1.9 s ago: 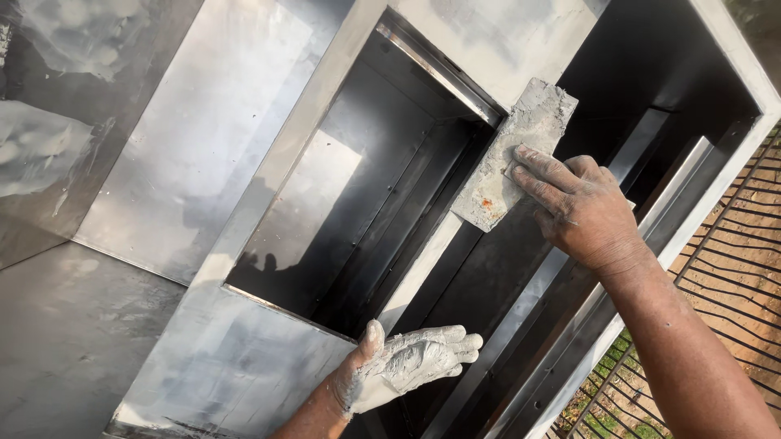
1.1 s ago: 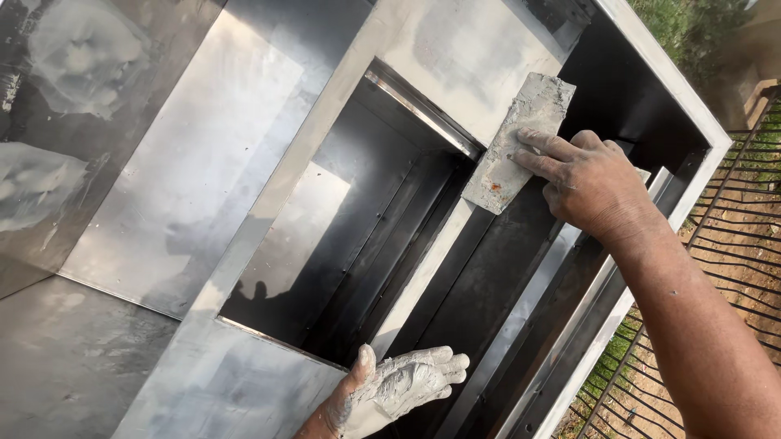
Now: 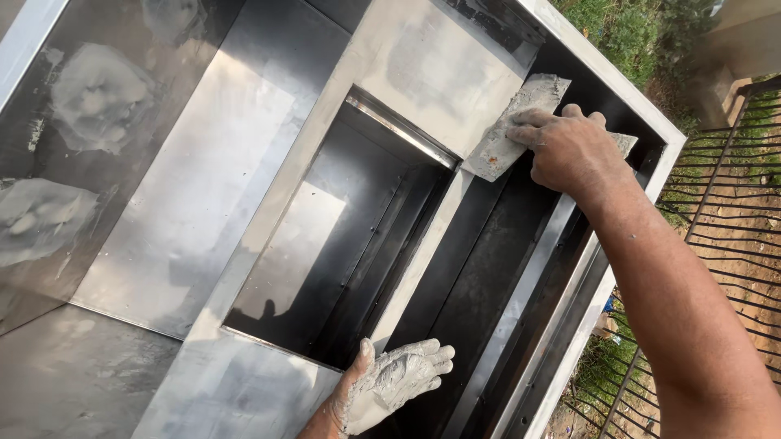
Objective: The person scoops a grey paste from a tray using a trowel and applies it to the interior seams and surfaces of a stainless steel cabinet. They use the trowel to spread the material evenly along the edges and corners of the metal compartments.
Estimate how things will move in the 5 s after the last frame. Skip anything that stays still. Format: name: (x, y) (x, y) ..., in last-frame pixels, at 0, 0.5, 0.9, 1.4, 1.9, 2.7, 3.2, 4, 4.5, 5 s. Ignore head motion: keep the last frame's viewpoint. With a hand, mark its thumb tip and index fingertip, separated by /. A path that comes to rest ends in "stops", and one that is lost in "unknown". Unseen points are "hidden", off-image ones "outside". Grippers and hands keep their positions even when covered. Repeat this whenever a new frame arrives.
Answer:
paste-covered flat metal trowel: (517, 127) (400, 335) (459, 241) (416, 346) (467, 383) (422, 284) outside (361, 405) (357, 415) (361, 417)
left hand: (363, 337)/(436, 344) (239, 420)/(345, 420) outside/(278, 417) outside/(311, 410) outside/(303, 363) outside/(243, 408) outside/(282, 381) outside/(235, 395) outside/(248, 368) (189, 431)/(264, 369)
right hand: (558, 160)/(516, 138) (457, 354)/(409, 329) (498, 286)/(459, 247) (431, 374)/(425, 323) (489, 419)/(471, 361) (425, 330)/(424, 311) outside outside/(362, 428) outside outside

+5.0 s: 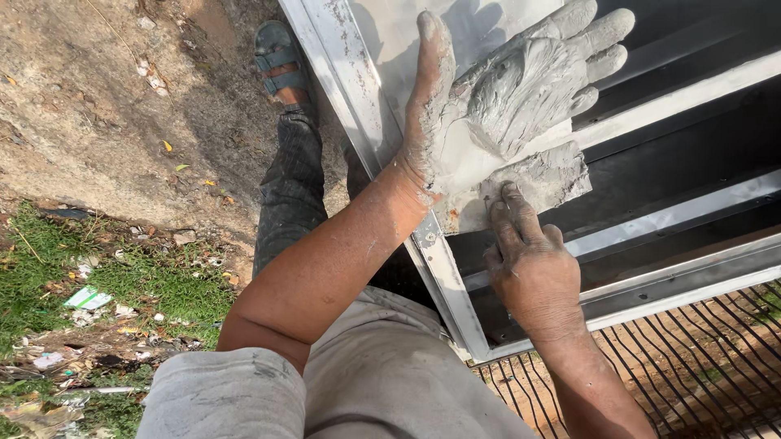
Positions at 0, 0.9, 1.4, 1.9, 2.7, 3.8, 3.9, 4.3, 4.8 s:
paste-covered flat metal trowel: (515, 188) (583, 157) (643, 154) (637, 169) (590, 205) (683, 127) (680, 123) (675, 176) (745, 101)
left hand: (422, 36)/(577, 26) (398, 44)/(566, 38) (422, 46)/(567, 49) (446, 16)/(593, 32) (410, 22)/(577, 25) (445, 29)/(566, 25) (453, 47)/(551, 27) (442, 27)/(574, 51) (399, 52)/(549, 37)
right hand: (496, 257)/(496, 211) (564, 219)/(573, 175) (618, 220)/(635, 177) (622, 221)/(629, 176) (576, 261)/(579, 220) (664, 196)/(676, 146) (661, 193)/(672, 141) (668, 224)/(674, 172) (723, 176)/(736, 117)

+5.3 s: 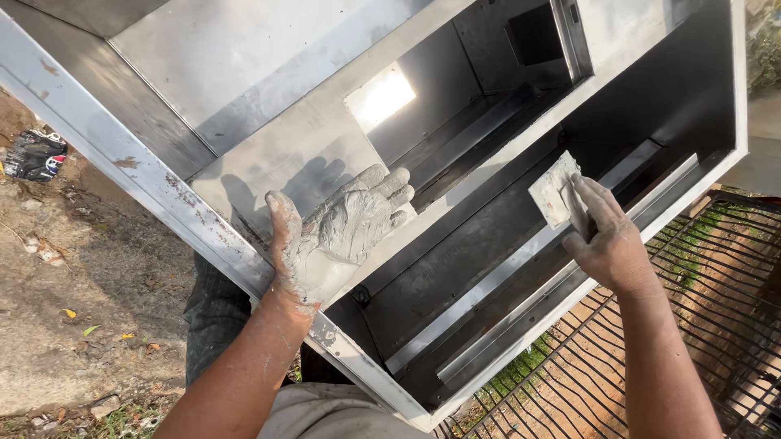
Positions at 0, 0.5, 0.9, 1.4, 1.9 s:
paste-covered flat metal trowel: (558, 190) (540, 150) (477, 277) (479, 408) outside
left hand: (263, 200)/(380, 175) (274, 178)/(371, 165) (323, 199)/(341, 145) (163, 277)/(217, 204) (315, 342)/(378, 257)
right hand: (571, 227)/(571, 179) (515, 175)/(530, 162) (422, 309)/(437, 289) (436, 428)/(443, 399) outside

